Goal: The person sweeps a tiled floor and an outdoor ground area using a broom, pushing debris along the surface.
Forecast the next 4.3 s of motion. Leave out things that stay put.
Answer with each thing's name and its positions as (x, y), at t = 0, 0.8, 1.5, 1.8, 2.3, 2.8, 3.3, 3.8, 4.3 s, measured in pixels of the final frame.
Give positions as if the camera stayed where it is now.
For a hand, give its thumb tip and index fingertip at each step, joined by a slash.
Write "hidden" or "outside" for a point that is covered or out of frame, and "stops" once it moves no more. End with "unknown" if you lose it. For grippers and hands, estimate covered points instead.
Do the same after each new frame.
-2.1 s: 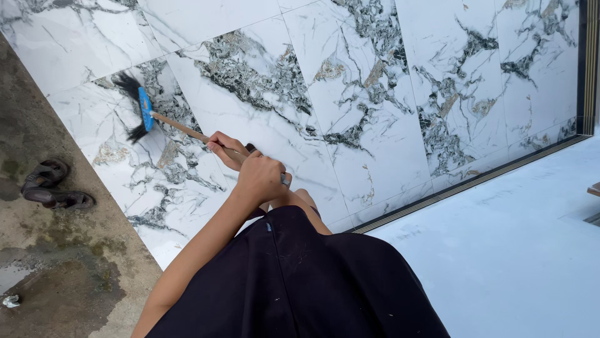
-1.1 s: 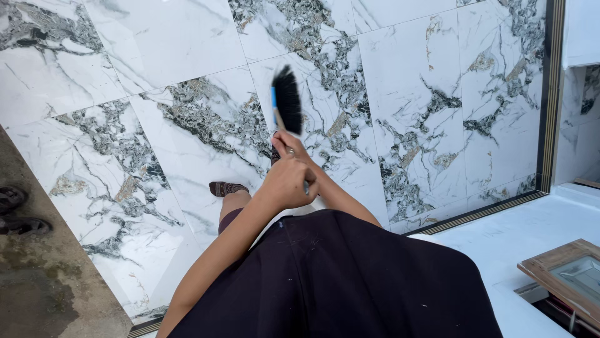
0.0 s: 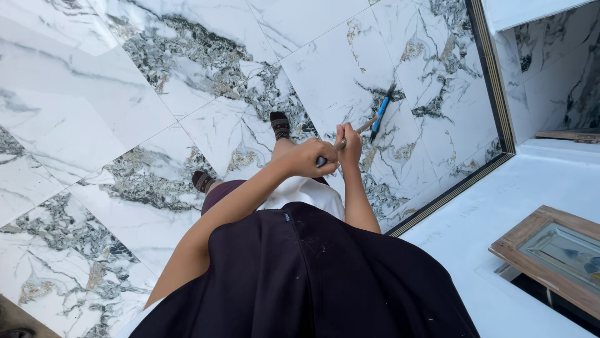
broom with blue head and black bristles: (377, 117) (289, 55) (492, 102) (468, 30) (485, 15) (590, 17) outside outside (166, 85)
left hand: (333, 167)/(325, 170) (413, 117)/(407, 121) (494, 122)/(486, 124) (512, 91)/(501, 96) (578, 73)/(566, 84) (591, 32)/(576, 39) outside outside (312, 40)/(307, 47)
right hand: (338, 126)/(342, 133) (308, 99)/(310, 102) (456, 102)/(453, 111) (445, 64)/(443, 71) (462, 56)/(458, 61) (530, 29)/(527, 37) outside (422, 4)/(417, 11) (225, 81)/(228, 86)

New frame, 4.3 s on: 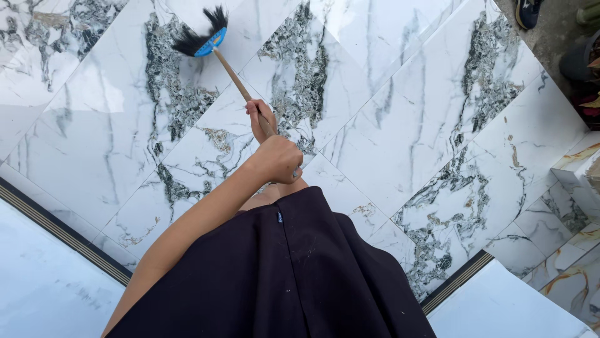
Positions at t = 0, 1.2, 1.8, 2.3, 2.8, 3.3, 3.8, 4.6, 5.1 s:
broom with blue head and black bristles: (215, 49) outside outside outside outside outside outside outside outside
left hand: (296, 171)/(289, 168) outside outside outside outside outside outside outside unknown
right hand: (250, 103)/(248, 106) outside outside outside outside outside outside outside outside

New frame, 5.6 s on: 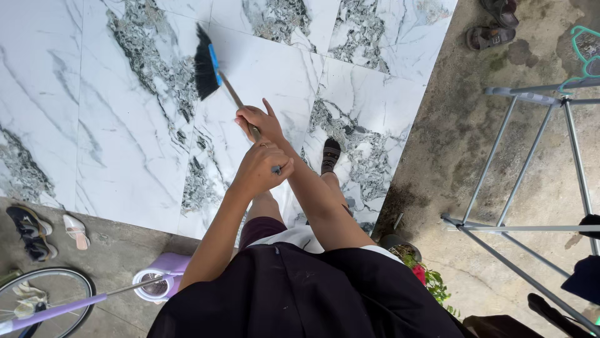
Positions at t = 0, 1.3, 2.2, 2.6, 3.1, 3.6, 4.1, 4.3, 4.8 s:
broom with blue head and black bristles: (219, 73) (278, 174) (385, 237) (387, 222) (375, 221) (309, 48) (569, 40) outside outside
left hand: (290, 161)/(275, 172) (359, 239)/(338, 249) outside (368, 280)/(350, 282) (341, 329)/(308, 328) (382, 112)/(371, 114) (458, 40)/(454, 67) outside outside
right hand: (236, 118)/(239, 115) (281, 191)/(280, 184) (337, 244)/(340, 230) (346, 225)/(348, 216) (318, 221)/(319, 211) (307, 98)/(313, 100) (444, 57)/(450, 68) (445, 7)/(457, 21) outside

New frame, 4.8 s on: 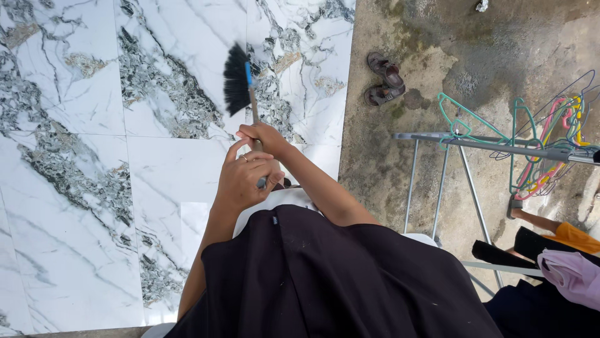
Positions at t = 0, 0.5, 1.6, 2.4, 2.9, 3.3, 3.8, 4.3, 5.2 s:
broom with blue head and black bristles: (249, 84) (361, 73) outside outside outside outside outside outside (222, 47)
left hand: (285, 172)/(271, 177) (253, 51)/(253, 90) outside outside outside outside outside outside outside
right hand: (238, 136)/(250, 138) (281, 79)/(291, 84) outside outside outside outside outside outside outside

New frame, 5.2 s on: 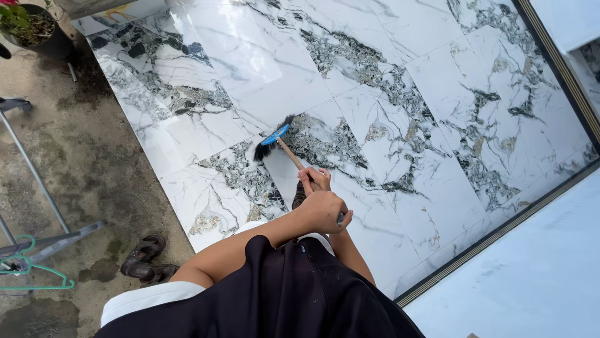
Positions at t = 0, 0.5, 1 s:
broom with blue head and black bristles: (278, 139) (315, 71) (267, 7)
left hand: (350, 214)/(337, 217) (390, 78)/(373, 99) outside/(269, 9)
right hand: (301, 171)/(302, 173) (327, 86)/(333, 86) (252, 46)/(255, 50)

